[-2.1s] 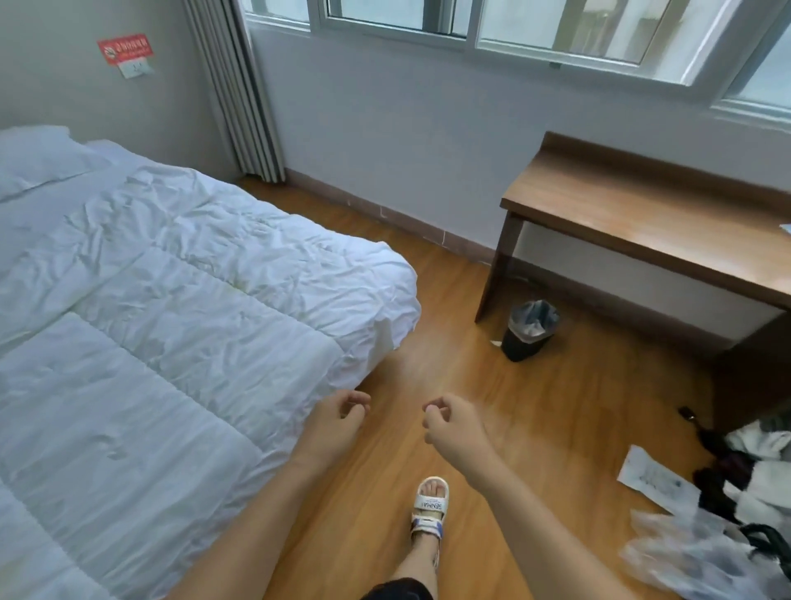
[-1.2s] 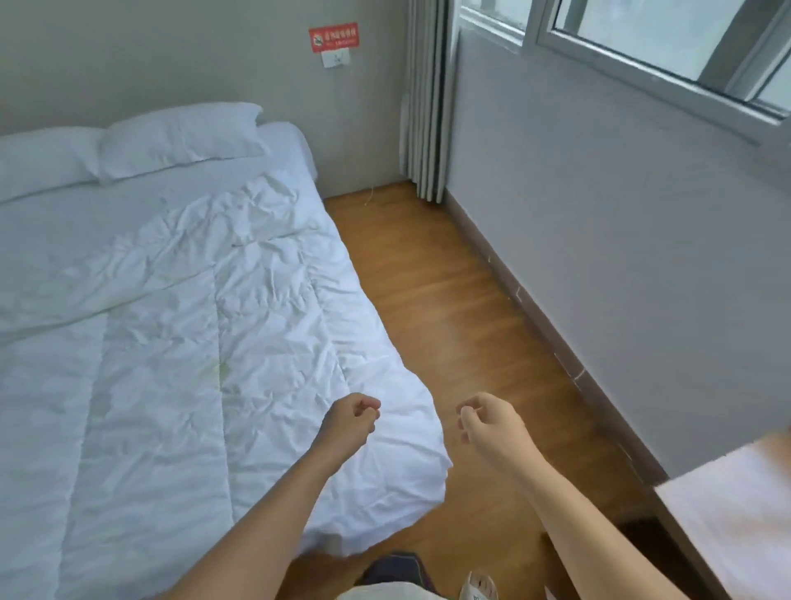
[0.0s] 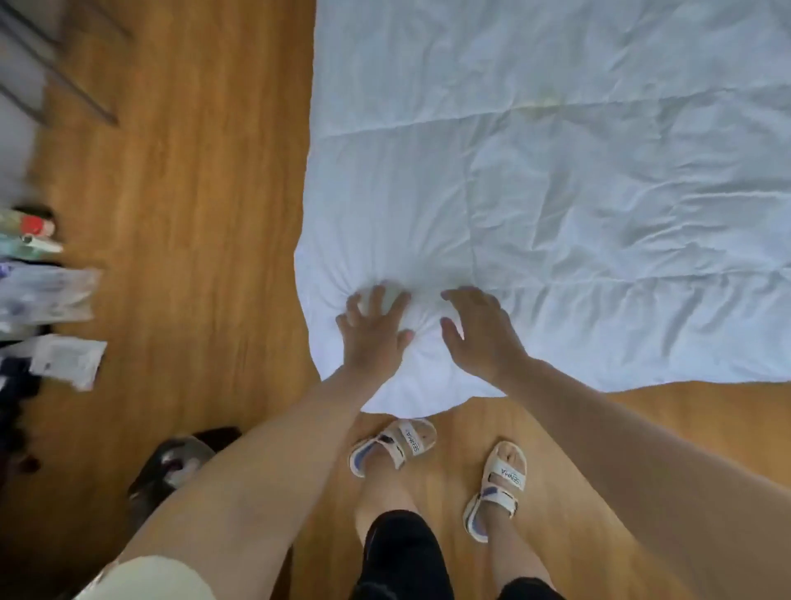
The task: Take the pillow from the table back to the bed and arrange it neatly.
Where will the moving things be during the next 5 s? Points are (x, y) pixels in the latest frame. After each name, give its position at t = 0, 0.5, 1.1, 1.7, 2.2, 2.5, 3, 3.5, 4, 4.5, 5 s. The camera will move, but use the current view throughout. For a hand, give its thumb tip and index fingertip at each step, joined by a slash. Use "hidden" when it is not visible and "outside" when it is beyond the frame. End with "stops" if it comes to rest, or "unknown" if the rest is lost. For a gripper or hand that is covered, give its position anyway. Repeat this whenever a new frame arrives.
white quilted duvet: (556, 173) (532, 168) (633, 83) outside outside outside outside outside outside outside outside
left hand: (407, 333)/(404, 296) (386, 247)/(370, 211) (432, 286)/(428, 256) outside outside outside outside outside outside outside outside
right hand: (449, 321)/(449, 296) (404, 328)/(406, 287) (467, 371)/(465, 329) outside outside outside outside outside outside outside outside

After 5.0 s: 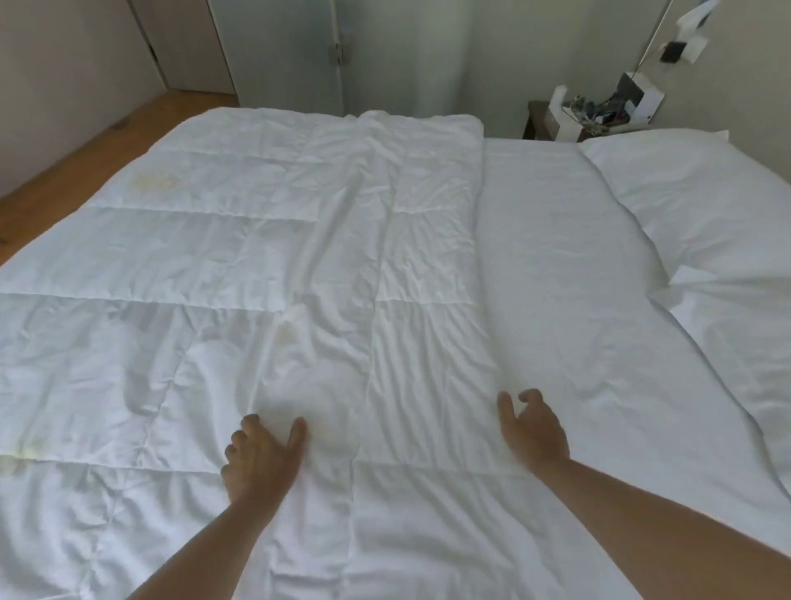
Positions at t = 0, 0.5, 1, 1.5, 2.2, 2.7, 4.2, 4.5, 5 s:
white quilted duvet: (247, 322) (294, 280) (337, 236) (350, 229) (324, 235) (318, 265) (195, 517) (152, 484) (187, 486)
left hand: (301, 423)/(260, 430) (332, 363)/(316, 347) (385, 258)/(372, 253) (381, 267)/(375, 248) (380, 270)/(377, 248) (376, 268)/(368, 249) outside outside outside
right hand: (502, 396)/(520, 400) (485, 340)/(501, 348) (482, 266)/(495, 277) (445, 226)/(452, 222) (397, 208)/(403, 196) (410, 312)/(417, 292) outside outside outside

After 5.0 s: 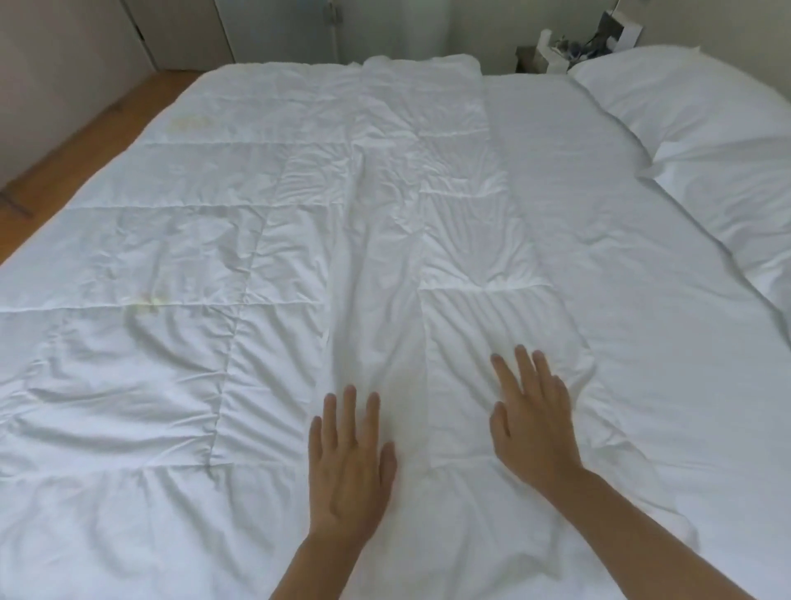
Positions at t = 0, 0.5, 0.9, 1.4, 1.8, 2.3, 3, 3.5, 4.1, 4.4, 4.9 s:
white quilted duvet: (309, 272) (280, 263) (221, 273) (92, 290) (72, 347) outside (2, 251) (104, 188) (140, 137) (183, 131) (216, 119)
left hand: (380, 452)/(357, 408) (409, 503)/(397, 466) (173, 413)/(168, 376) outside outside outside outside (48, 257)/(55, 254) (65, 186)/(75, 195) (160, 162)/(184, 153) (201, 119)/(214, 124)
right hand: (503, 419)/(507, 369) (365, 372)/(367, 335) (265, 381)/(291, 349) outside/(7, 372) outside outside outside (69, 253)/(97, 241) (71, 221)/(105, 223) (137, 159)/(137, 168) (151, 159)/(152, 165)

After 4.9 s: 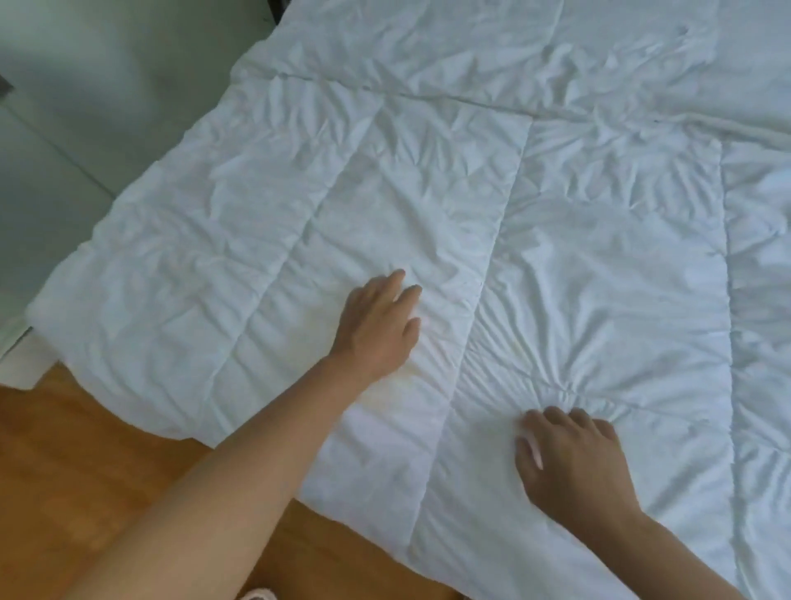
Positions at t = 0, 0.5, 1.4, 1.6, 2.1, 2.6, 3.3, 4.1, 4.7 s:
white quilted duvet: (494, 260) (331, 227) (255, 149) (250, 125) (236, 82) (318, 68) (364, 55) (343, 2) (348, 15)
left hand: (407, 317)/(404, 303) (228, 320)/(252, 300) (158, 195)/(173, 175) (148, 178)/(162, 181) (184, 126)/(198, 134) (259, 80)/(280, 61) (310, 57)/(339, 66) outside outside
right hand: (531, 441)/(540, 445) (402, 350)/(407, 343) (190, 194)/(217, 173) (175, 195)/(203, 197) (193, 134)/(218, 119) (297, 89)/(311, 53) (354, 57)/(378, 49) outside (314, 13)/(335, 1)

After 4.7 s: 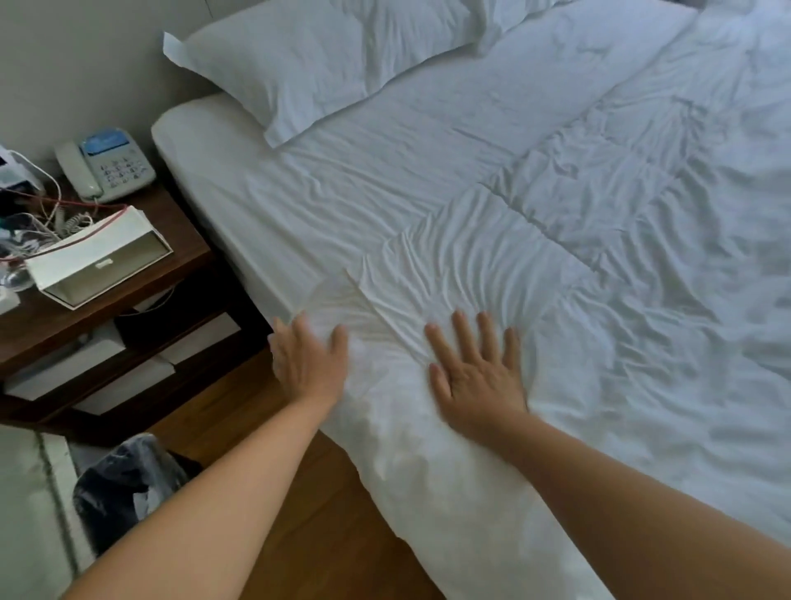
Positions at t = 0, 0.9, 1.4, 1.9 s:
white quilted duvet: (618, 322) (468, 314) (497, 305) (603, 325)
left hand: (340, 327)/(301, 316) (291, 306)/(324, 310) (300, 286)/(294, 267) (492, 350)/(480, 313)
right hand: (434, 365)/(434, 320) (312, 302)/(314, 287) (305, 335)/(303, 287) (518, 339)/(529, 300)

